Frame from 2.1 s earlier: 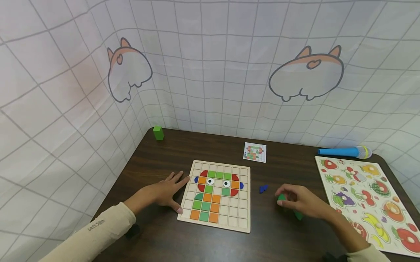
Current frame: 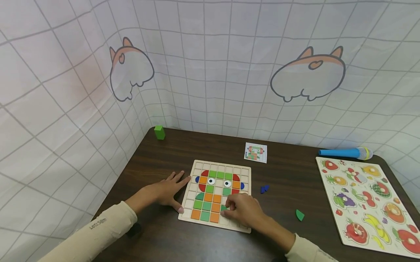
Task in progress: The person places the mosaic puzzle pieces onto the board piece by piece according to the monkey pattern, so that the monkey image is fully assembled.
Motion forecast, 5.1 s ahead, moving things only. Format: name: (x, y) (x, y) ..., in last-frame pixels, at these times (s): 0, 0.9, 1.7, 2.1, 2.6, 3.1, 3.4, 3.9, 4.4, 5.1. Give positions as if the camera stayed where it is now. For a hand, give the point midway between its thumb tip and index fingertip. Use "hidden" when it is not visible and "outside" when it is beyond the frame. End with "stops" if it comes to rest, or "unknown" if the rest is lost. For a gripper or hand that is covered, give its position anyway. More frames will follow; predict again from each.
green quarter-circle puzzle piece: (300, 215) hidden (300, 214) (299, 214) (294, 213) (257, 207) (227, 202) (195, 207) (190, 211) (190, 212)
right hand: (223, 208) (254, 200) (293, 209) (292, 210) (286, 210) (249, 203) (222, 202) (194, 205) (188, 210) (189, 209)

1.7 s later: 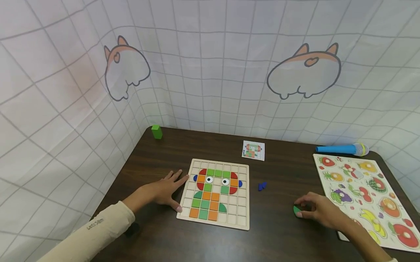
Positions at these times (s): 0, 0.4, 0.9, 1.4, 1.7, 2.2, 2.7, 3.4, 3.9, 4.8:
green quarter-circle puzzle piece: (297, 211) (297, 211) (291, 210) (254, 205) (225, 200) (194, 205) (188, 210) stops
right hand: (290, 206) (289, 207) (284, 207) (247, 201) (220, 200) (192, 204) (187, 209) stops

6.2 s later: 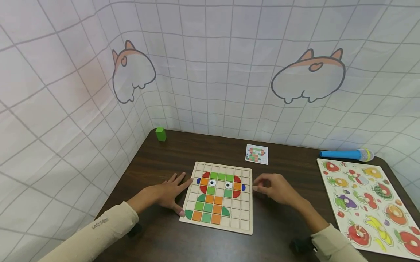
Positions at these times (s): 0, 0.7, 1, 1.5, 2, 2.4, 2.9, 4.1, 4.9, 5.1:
blue semicircle puzzle piece: (268, 189) (268, 188) (267, 186) (269, 184) (269, 185) (269, 186) (267, 180) (192, 203) stops
right hand: (252, 185) (264, 186) (264, 184) (266, 183) (265, 183) (265, 185) (264, 180) (191, 200) stops

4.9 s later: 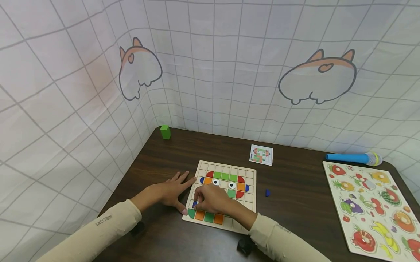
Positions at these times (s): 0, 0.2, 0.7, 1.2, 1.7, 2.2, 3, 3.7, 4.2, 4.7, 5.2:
blue semicircle puzzle piece: (268, 193) (268, 193) (268, 193) (268, 193) (268, 193) (268, 193) (268, 191) (254, 185) (211, 194) (197, 194) (198, 194)
right hand: (195, 202) (196, 201) (195, 202) (194, 202) (212, 193) (267, 186) (263, 189) (248, 185) (207, 194) (194, 193) (194, 192)

